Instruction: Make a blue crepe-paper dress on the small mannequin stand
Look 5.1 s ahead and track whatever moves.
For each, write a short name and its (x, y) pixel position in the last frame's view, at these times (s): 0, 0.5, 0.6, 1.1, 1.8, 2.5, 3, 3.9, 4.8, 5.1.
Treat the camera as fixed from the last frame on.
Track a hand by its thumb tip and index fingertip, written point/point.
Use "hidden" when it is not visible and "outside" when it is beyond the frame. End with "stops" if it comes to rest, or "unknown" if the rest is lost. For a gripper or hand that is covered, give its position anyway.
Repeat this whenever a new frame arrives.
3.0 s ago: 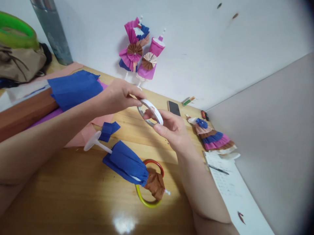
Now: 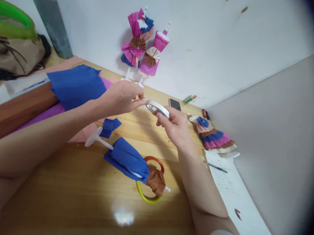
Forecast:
white double-sided tape roll: (158, 109) (161, 116) (161, 118) (158, 119) (156, 118) (154, 107) (155, 110) (155, 113) (156, 115) (156, 116)
left hand: (144, 100)/(138, 103) (147, 111)/(144, 117) (149, 115)/(147, 122) (152, 116)/(149, 124) (149, 119)/(148, 126) (147, 107)/(148, 112) (147, 110)/(147, 115) (147, 113)/(149, 118) (149, 116)/(148, 119) (148, 117)/(150, 120)
right hand: (157, 112)/(153, 116) (163, 114)/(161, 118) (170, 113)/(162, 116) (159, 116)/(157, 112) (163, 113)/(162, 119) (151, 133)/(157, 136) (150, 134)/(149, 137) (171, 138)/(171, 139) (174, 142)/(177, 145) (176, 146)/(179, 149)

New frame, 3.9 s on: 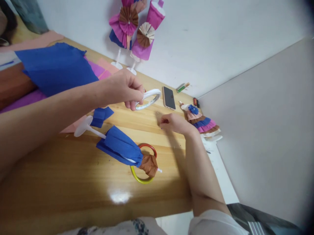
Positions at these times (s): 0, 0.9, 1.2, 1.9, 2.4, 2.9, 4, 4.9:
white double-sided tape roll: (148, 99) (148, 102) (149, 102) (148, 97) (146, 93) (144, 88) (145, 85) (146, 92)
left hand: (139, 99)/(141, 104) (141, 103)/(140, 106) (141, 104)/(142, 107) (140, 97)/(140, 102) (138, 94)/(138, 97) (136, 88)/(136, 92) (136, 83)/(137, 89) (139, 92)/(139, 97)
right hand: (163, 125)/(164, 127) (166, 129)/(169, 132) (168, 132)/(170, 135) (164, 120)/(165, 122) (152, 113)/(154, 114) (150, 111)/(158, 111) (160, 112)/(163, 117) (167, 116)/(163, 115)

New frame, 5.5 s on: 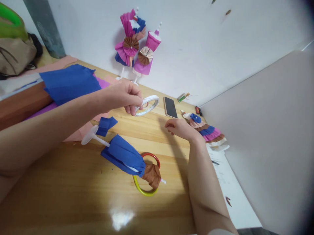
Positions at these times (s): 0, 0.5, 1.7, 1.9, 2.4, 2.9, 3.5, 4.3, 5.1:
white double-sided tape roll: (147, 105) (147, 102) (147, 95) (149, 96) (146, 92) (142, 96) (154, 112) (169, 118) (163, 108)
small mannequin with blue skirt and brown bodice: (126, 157) (126, 157) (124, 158) (124, 161) (124, 137) (123, 130) stops
left hand: (141, 105)/(140, 109) (139, 102)/(139, 106) (137, 95)/(138, 101) (138, 97)/(138, 100) (135, 93)/(137, 98) (133, 97)/(134, 101) (138, 107)/(137, 113) (138, 112)/(134, 117) (146, 111)/(139, 114)
right hand: (171, 128)/(167, 130) (164, 130)/(163, 133) (148, 186)/(142, 167) (151, 182)/(143, 165) (152, 141)/(152, 141) (153, 121)/(151, 114) (165, 111)/(161, 115) (181, 108)/(174, 109) (200, 100)/(178, 99)

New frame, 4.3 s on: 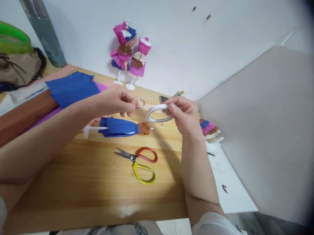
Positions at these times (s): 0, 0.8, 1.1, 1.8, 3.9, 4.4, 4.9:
white double-sided tape roll: (159, 114) (153, 105) (150, 103) (148, 104) (154, 112) (151, 114) (150, 110)
scissors with red and yellow handles: (136, 161) (136, 161) (136, 161) (136, 166) (167, 127) (166, 129) (158, 131)
left hand: (132, 110)/(130, 114) (138, 108)/(133, 110) (137, 108)/(130, 110) (137, 108)/(132, 110) (142, 124)/(134, 123) (142, 126)/(135, 126) (147, 121)/(139, 123)
right hand: (168, 104)/(164, 106) (182, 96)/(167, 97) (166, 114)/(164, 116) (150, 174)/(136, 160) (180, 126)/(159, 127) (167, 128)/(159, 128) (150, 139)/(151, 131)

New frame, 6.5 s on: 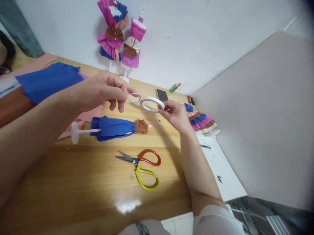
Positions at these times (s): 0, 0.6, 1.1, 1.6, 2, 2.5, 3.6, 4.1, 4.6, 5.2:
white double-sided tape roll: (152, 104) (146, 111) (146, 115) stops
thin strip of white tape: (135, 95) (138, 107) (136, 118) (124, 130) (117, 137) (115, 135) stops
left hand: (128, 102)/(120, 106) (126, 115)/(121, 116) (123, 122)/(121, 124) (90, 130)/(89, 135) (105, 140)/(101, 156) (105, 141)/(103, 148) (108, 142)/(101, 145) (108, 141)/(102, 145) (109, 140)/(103, 142) (106, 141)/(104, 143)
right hand: (158, 110)/(158, 109) (153, 109)/(144, 112) (145, 120)/(148, 122) (134, 130)/(139, 133) (128, 134)/(131, 136) (128, 134)/(129, 140) stops

